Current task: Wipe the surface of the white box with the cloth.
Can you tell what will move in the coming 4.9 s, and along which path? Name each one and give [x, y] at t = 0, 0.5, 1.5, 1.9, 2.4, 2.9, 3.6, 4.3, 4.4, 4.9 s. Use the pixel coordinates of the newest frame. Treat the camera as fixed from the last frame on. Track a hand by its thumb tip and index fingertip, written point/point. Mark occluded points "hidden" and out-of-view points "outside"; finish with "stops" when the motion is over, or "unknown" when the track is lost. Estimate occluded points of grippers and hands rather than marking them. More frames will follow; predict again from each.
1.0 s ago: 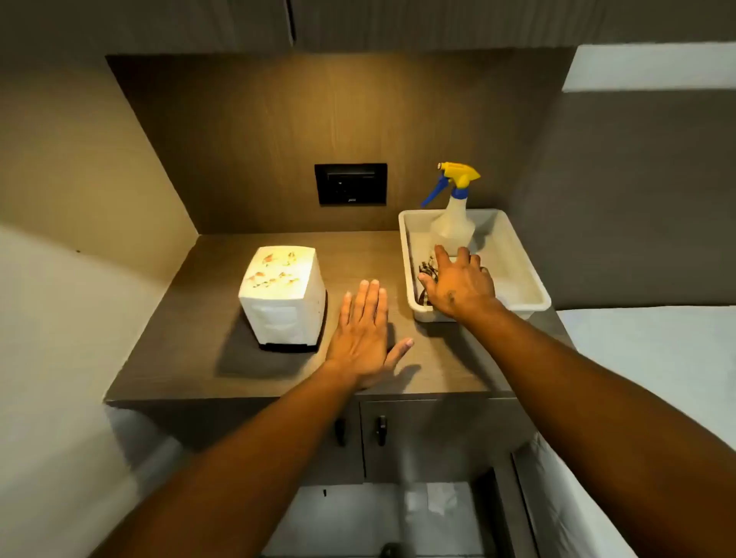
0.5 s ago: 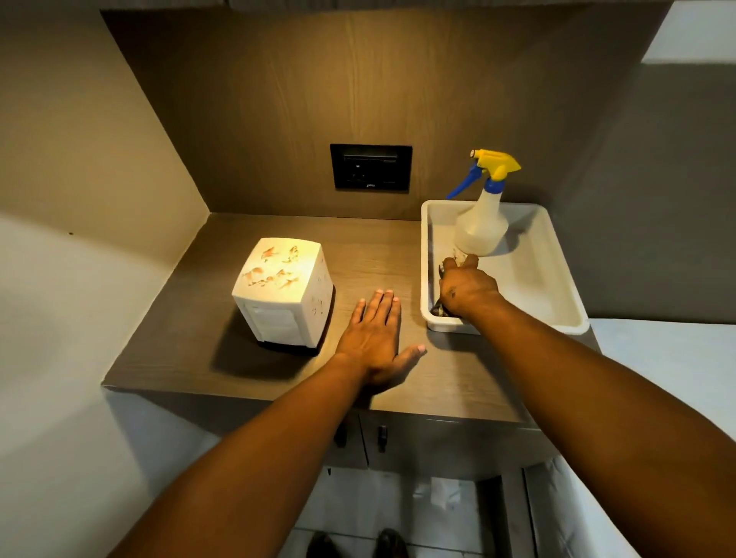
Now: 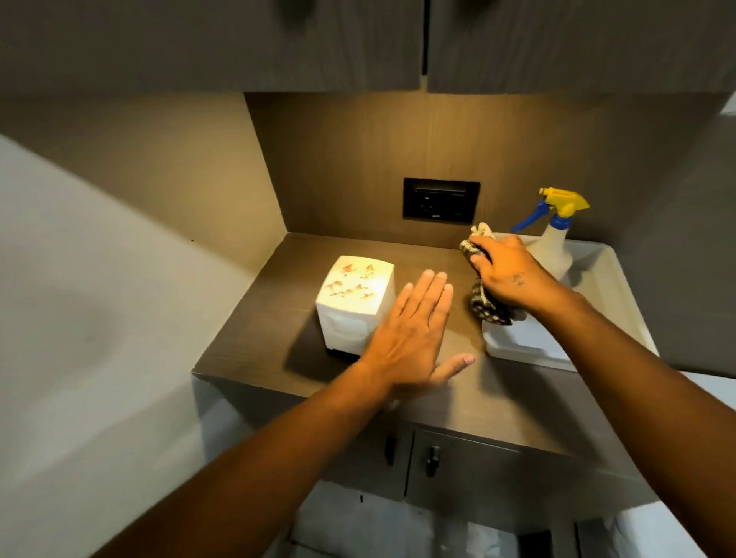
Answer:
checkered cloth: [484, 288] [402, 294] [366, 265] [360, 266] [340, 273] [336, 290] [405, 294] [398, 299] [392, 306] [383, 365]
left hand: [472, 351]/[448, 282] [348, 333]/[328, 251] [349, 337]/[354, 264] [350, 337]/[353, 268] [351, 337]/[354, 270] [353, 337]/[357, 272] [353, 338]/[353, 264] [353, 337]/[352, 264] [353, 337]/[353, 264] [368, 283]/[361, 241]
right hand: [473, 251]/[469, 236] [384, 263]/[384, 251] [348, 256]/[343, 243] [345, 260]/[341, 248] [332, 283]/[329, 271] [330, 302]/[321, 289] [407, 314]/[389, 301] [394, 323]/[379, 309] [391, 330]/[373, 314] [399, 336]/[402, 319]

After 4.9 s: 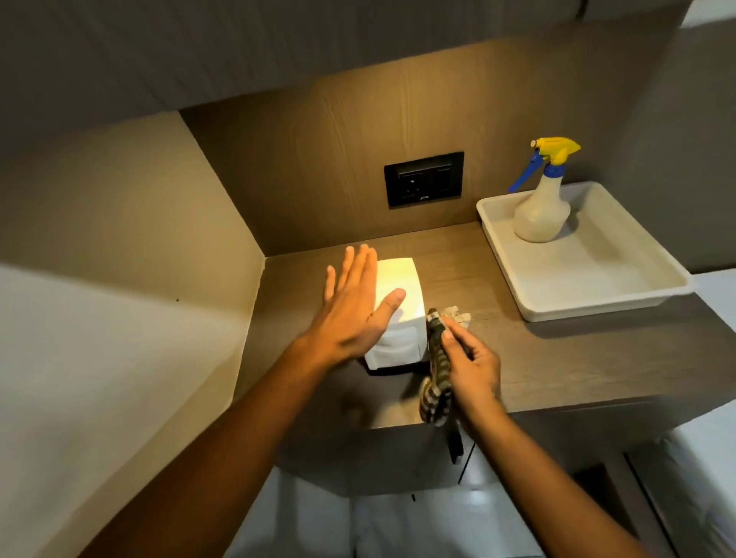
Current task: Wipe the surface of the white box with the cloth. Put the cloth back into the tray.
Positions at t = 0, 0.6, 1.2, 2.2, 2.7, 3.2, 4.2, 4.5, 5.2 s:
checkered cloth: [437, 368] [432, 354] [427, 340] [426, 328] [427, 316] [421, 265] [432, 318] [438, 286] [537, 275]
left hand: [401, 288]/[371, 245] [403, 295]/[377, 255] [404, 295]/[378, 256] [402, 296]/[376, 257] [402, 297]/[376, 257] [420, 311]/[367, 258] [412, 355]/[371, 257] [425, 351]/[370, 257] [531, 336]/[484, 293]
right hand: [444, 333]/[442, 314] [437, 322]/[438, 304] [438, 300]/[427, 296] [436, 298]/[429, 290] [433, 289]/[426, 281] [410, 255]/[396, 247] [430, 288]/[427, 275] [440, 261]/[435, 250] [531, 243]/[520, 240]

